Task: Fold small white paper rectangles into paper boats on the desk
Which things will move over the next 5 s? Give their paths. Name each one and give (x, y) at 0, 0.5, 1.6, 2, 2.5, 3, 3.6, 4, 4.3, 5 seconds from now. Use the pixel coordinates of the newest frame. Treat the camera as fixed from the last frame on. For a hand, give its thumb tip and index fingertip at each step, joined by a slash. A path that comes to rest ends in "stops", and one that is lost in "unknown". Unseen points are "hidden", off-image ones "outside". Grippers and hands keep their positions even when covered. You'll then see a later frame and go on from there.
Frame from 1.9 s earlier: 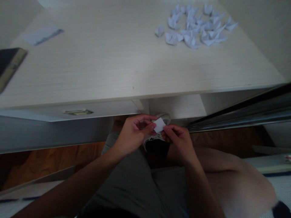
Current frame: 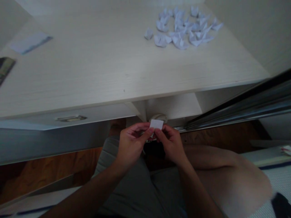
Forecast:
small white folded paper: (156, 125) (155, 127) (154, 122) (153, 124) (151, 124) (151, 125) (150, 134) (150, 142) (149, 138) (149, 149)
left hand: (155, 129)/(152, 126) (155, 132)/(152, 128) (152, 125)/(150, 124) (151, 127)/(149, 126) (151, 127)/(151, 128) (148, 128)/(148, 128) (149, 135)/(149, 133) (152, 141)/(151, 138) (149, 138)/(149, 135) (149, 146)/(152, 141)
right hand: (155, 129)/(155, 137) (155, 131)/(154, 138) (156, 128)/(154, 131) (155, 127)/(155, 130) (154, 128)/(153, 130) (153, 129)/(151, 129) (159, 134)/(151, 129) (149, 141)/(153, 139) (147, 138)/(152, 138) (148, 151)/(151, 148)

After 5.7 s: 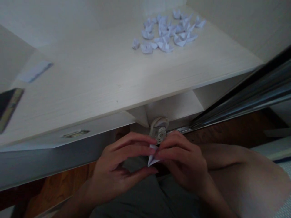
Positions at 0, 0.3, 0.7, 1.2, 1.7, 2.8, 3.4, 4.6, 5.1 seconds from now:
small white folded paper: (154, 156) (154, 151) (157, 142) (158, 143) (159, 137) (159, 133) (160, 130) (161, 134) (161, 133)
left hand: (155, 169)/(158, 155) (158, 161)/(157, 152) (156, 151)/(158, 143) (158, 143)/(160, 139) (155, 141)/(157, 137) (158, 139)/(154, 133) (158, 134)/(155, 129) (159, 136)/(156, 127) (159, 134)/(155, 126)
right hand: (159, 156)/(155, 161) (158, 158)/(160, 153) (161, 145)/(160, 146) (160, 142)/(159, 140) (165, 143)/(158, 141) (161, 139)/(167, 128) (163, 134)/(164, 134) (160, 137)/(161, 142) (163, 136)/(163, 141)

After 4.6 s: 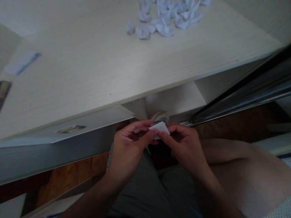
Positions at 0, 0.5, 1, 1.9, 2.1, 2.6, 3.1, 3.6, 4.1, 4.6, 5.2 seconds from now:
small white folded paper: (160, 129) (160, 129) (159, 128) (154, 127) (151, 128) (114, 135) hidden hidden hidden hidden hidden
left hand: (157, 131)/(154, 122) (158, 129)/(153, 121) (159, 131)/(153, 120) (156, 137)/(157, 129) (152, 137)/(153, 128) (118, 144)/(126, 139) unknown
right hand: (159, 133)/(160, 138) (162, 132)/(162, 137) (161, 130)/(164, 137) (159, 134)/(155, 131) (155, 135)/(153, 129) (122, 141)/(106, 139) unknown

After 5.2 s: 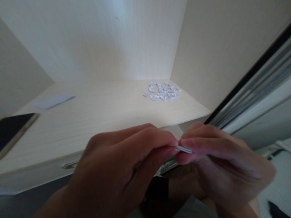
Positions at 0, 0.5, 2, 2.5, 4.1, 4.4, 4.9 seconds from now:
small white folded paper: (181, 148) (180, 151) (191, 212) outside hidden hidden hidden
left hand: (165, 147)/(173, 152) (158, 158)/(176, 160) outside outside unknown
right hand: (181, 151)/(185, 145) (183, 154)/(177, 153) (196, 205)/outside outside unknown

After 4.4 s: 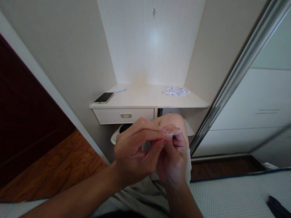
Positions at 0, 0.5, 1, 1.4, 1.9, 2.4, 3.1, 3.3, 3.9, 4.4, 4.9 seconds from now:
small white folded paper: (173, 133) (162, 125) (149, 98) (147, 90) (149, 91) (147, 91) (147, 92) (149, 92) (148, 93) (149, 95) (148, 96)
left hand: (166, 137)/(172, 139) (156, 127)/(156, 128) (146, 95)/(145, 99) (146, 87)/(148, 91) (149, 91)/(150, 92) (146, 91)/(148, 90) (145, 93)/(148, 90) (147, 93)/(148, 93) (150, 93)/(149, 93) (149, 95)/(149, 95) (149, 96)/(149, 96)
right hand: (166, 134)/(167, 137) (160, 126)/(158, 133) (149, 99)/(149, 104) (147, 88)/(150, 90) (148, 91)/(150, 92) (148, 91)/(149, 90) (148, 92)/(148, 90) (149, 92)/(150, 89) (149, 94)/(149, 92) (150, 96)/(148, 94) (149, 95)/(149, 97)

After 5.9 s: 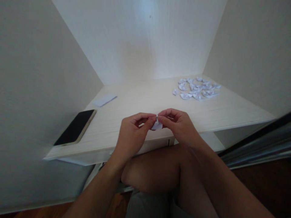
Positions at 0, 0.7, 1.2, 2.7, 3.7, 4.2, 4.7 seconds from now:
small white folded paper: (157, 124) (156, 120) (157, 117) (156, 119) (156, 120) (156, 117) (157, 116)
left hand: (158, 118)/(158, 118) (155, 118)/(153, 112) (156, 119)/(155, 115) (156, 117)/(153, 114) (157, 118)/(153, 113) (155, 119)/(153, 108) (156, 120)/(153, 109)

